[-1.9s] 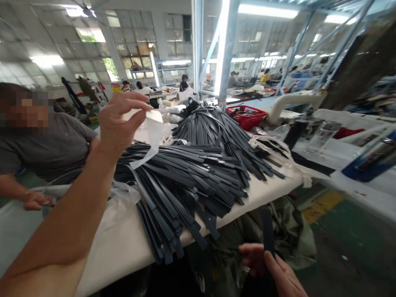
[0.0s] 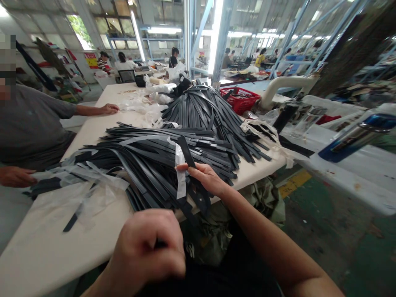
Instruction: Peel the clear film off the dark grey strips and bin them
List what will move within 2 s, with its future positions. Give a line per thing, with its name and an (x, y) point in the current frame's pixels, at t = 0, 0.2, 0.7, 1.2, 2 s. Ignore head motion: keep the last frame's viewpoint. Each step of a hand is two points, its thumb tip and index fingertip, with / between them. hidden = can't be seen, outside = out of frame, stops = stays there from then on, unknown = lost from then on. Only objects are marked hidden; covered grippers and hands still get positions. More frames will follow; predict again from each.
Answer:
dark grey strip: (197, 181) (200, 188) (211, 196) (212, 230) (208, 225)
clear plastic film sleeve: (179, 165) (183, 169) (187, 173) (178, 170) (177, 181)
left hand: (172, 210)/(165, 217) (181, 199)/(183, 200) (195, 206)/(192, 206) (197, 197)/(193, 197) (194, 202)/(190, 202)
right hand: (187, 167)/(177, 169) (191, 174)/(180, 175) (205, 182)/(193, 183) (215, 235)/(221, 253) (207, 231)/(207, 244)

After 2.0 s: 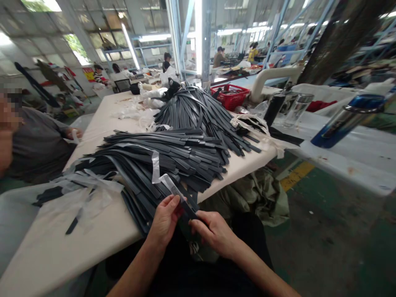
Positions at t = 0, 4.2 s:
dark grey strip: (193, 217) (171, 227)
clear plastic film sleeve: (162, 178) (170, 226)
left hand: (178, 196)/(177, 197) (150, 178)/(153, 170)

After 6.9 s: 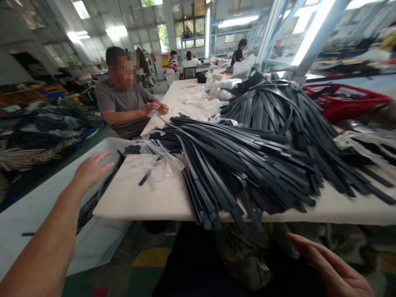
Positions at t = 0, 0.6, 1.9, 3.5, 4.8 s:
dark grey strip: hidden (221, 188) (268, 238) (319, 286) (268, 230)
clear plastic film sleeve: hidden hidden hidden (170, 155) (245, 173)
left hand: (114, 160)/(112, 157) (227, 244)/(239, 241) (235, 192)/(238, 193) (175, 160)/(181, 158) (239, 140)/(235, 139)
right hand: (308, 251)/(297, 241) (248, 232)/(237, 239) outside (309, 292)/(289, 285) (268, 236)/(241, 231)

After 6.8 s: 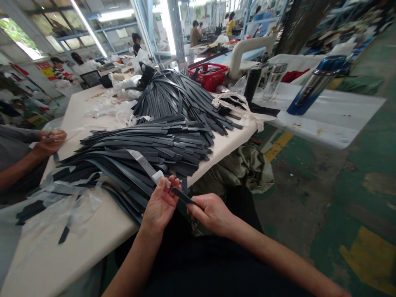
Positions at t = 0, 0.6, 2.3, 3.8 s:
dark grey strip: (189, 201) (189, 205) (163, 201) (177, 191)
clear plastic film sleeve: (146, 165) (146, 171) (83, 150) (140, 148)
left hand: (165, 177)/(165, 181) (163, 191)/(163, 192) (97, 162)/(106, 161) (158, 170)/(161, 172)
right hand: (189, 206)/(193, 218) (199, 210)/(191, 205) (208, 231)/(203, 233) unknown

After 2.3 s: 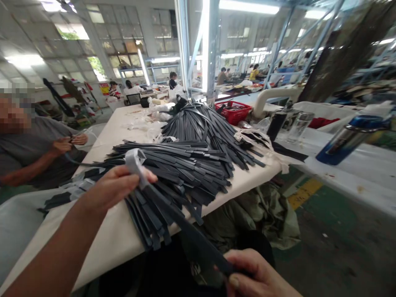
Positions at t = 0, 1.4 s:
dark grey strip: (186, 227) (192, 219)
clear plastic film sleeve: (135, 163) (167, 167)
left hand: (141, 175)/(147, 175) (178, 191)/(180, 193)

